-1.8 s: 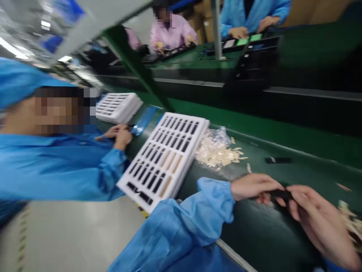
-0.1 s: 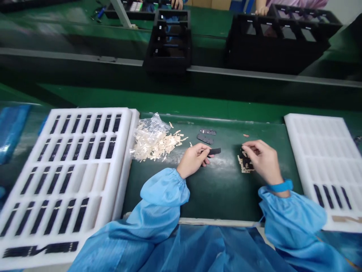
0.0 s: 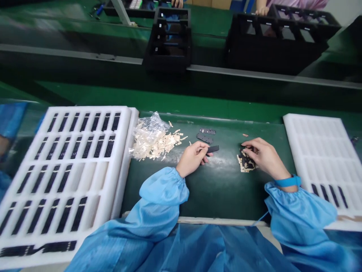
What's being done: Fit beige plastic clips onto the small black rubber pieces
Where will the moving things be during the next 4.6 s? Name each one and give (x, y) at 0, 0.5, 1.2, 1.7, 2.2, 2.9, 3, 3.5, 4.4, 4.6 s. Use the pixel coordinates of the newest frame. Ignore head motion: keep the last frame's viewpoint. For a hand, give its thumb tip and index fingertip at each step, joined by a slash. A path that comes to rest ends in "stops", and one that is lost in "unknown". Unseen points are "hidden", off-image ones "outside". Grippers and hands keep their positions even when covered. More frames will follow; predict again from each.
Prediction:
small black rubber piece: (212, 149) (208, 148) (208, 145) (207, 146) (205, 146) (206, 143) (203, 142) (208, 145) (188, 135) (201, 137)
left hand: (210, 148)/(209, 149) (207, 148)/(210, 145) (205, 146)/(209, 142) (205, 146)/(208, 142) (211, 147)/(209, 149) (207, 150)/(209, 149) (205, 148)/(208, 147) (210, 151)/(212, 150) (192, 140)/(193, 143) (204, 146)/(208, 144)
right hand: (244, 148)/(242, 147) (240, 141)/(242, 143) (240, 143)/(240, 142) (231, 144)/(230, 144) (216, 151)/(211, 152) (214, 150)/(213, 151) (216, 148)/(215, 150) (214, 151)/(213, 153) stops

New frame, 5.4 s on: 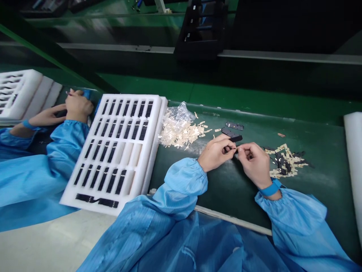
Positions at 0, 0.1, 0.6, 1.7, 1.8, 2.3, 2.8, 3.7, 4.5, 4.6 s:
small black rubber piece: (234, 139) (226, 130) (233, 137) (230, 136) (233, 140) (236, 143) stops
left hand: (233, 149)/(234, 148) (227, 141)/(228, 141) (232, 149)/(234, 149) (231, 148)/(231, 141) (233, 150)/(232, 143) (232, 147)/(234, 141) (234, 150)/(239, 144) (233, 151)/(239, 145) (236, 150)/(235, 145) (236, 149)/(235, 143)
right hand: (241, 148)/(240, 151) (245, 146)/(243, 148) (238, 148)/(236, 150) (243, 146)/(240, 153) (242, 147)/(239, 156) (241, 146)/(244, 147) (239, 148)/(241, 149) (238, 148)/(241, 149) (239, 148)/(243, 146) (245, 145)/(252, 140)

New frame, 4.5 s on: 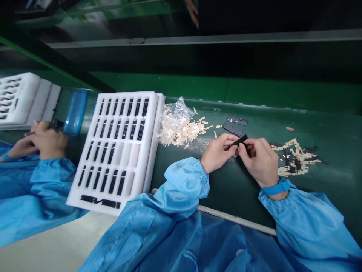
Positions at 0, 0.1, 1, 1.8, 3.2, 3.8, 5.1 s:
small black rubber piece: (239, 141) (237, 141) (238, 143) (237, 145) (241, 152) stops
left hand: (239, 148)/(238, 142) (239, 146)/(237, 140) (241, 150)/(237, 146) (238, 149)/(241, 143) (246, 150)/(242, 150) (244, 148)/(239, 150) (245, 153)/(240, 152)
right hand: (242, 145)/(246, 143) (249, 142)/(257, 136) (244, 145)/(244, 148) (245, 146)/(246, 147) (247, 148)/(249, 147) (245, 149)/(246, 148) (248, 148)/(239, 147)

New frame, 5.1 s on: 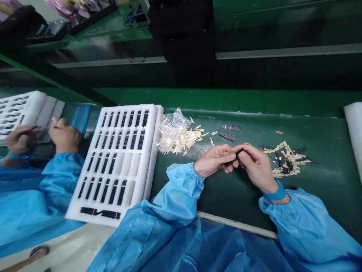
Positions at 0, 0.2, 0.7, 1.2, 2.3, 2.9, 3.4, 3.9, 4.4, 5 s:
small black rubber piece: (234, 157) (236, 165) (236, 156) (236, 155) (205, 153) (220, 142) (231, 134) (231, 140) (237, 142) (235, 149)
left hand: (238, 156)/(235, 156) (238, 163)/(236, 161) (238, 155)/(233, 156) (239, 148)/(234, 152) (174, 125)/(187, 129) (235, 169)/(238, 151) (224, 136)/(229, 134) (231, 138)/(228, 136) (228, 137)/(232, 135) (239, 146)/(237, 147)
right hand: (241, 152)/(233, 151) (247, 155)/(238, 162) (237, 155)/(233, 150) (248, 143)/(243, 149) (208, 157)/(202, 150) (264, 140)/(258, 139) (239, 139)/(233, 135) (240, 144)/(234, 141) (251, 146)/(244, 142) (282, 143)/(280, 142)

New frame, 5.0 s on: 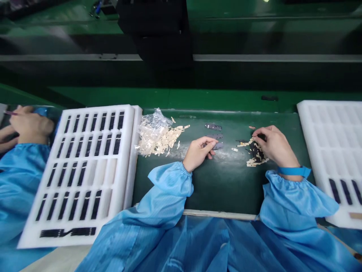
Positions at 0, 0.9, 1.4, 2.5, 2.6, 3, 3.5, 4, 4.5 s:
small beige and black clip: hidden (253, 132) (251, 130) (218, 141) (217, 141) (216, 143) stops
left hand: (218, 142)/(217, 143) (218, 142)/(217, 143) (217, 141)/(216, 142) (216, 145)/(218, 142) (216, 145)/(217, 142) (214, 145)/(216, 144) (213, 144)/(216, 143) (215, 145)/(219, 142) (211, 144)/(215, 143)
right hand: (255, 136)/(253, 136) (258, 131)/(259, 131) (254, 131)/(255, 133) (219, 144)/(224, 140) (219, 144)/(223, 141) (219, 147)/(220, 144) stops

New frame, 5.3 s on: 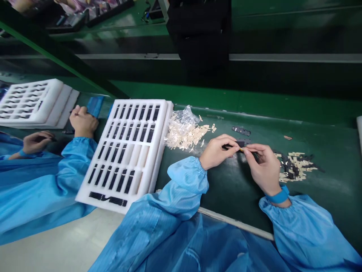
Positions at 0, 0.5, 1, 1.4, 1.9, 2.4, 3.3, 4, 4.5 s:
small black rubber piece: (237, 144) (240, 146) (202, 120) (229, 131) (239, 142) (244, 146) stops
small beige and black clip: (242, 149) (243, 152) (221, 147) (241, 151) (243, 152) (253, 145) (251, 147) stops
left hand: (239, 149)/(239, 149) (242, 153)/(243, 153) (205, 119)/(206, 121) (233, 143)/(232, 135) (240, 154)/(240, 146) (243, 150)/(246, 144) (245, 152)/(246, 147) stops
right hand: (246, 152)/(249, 147) (245, 152)/(243, 153) (225, 147)/(223, 146) (243, 148)/(240, 152) (245, 150)/(246, 156) (250, 146)/(252, 149) (246, 149)/(250, 151) stops

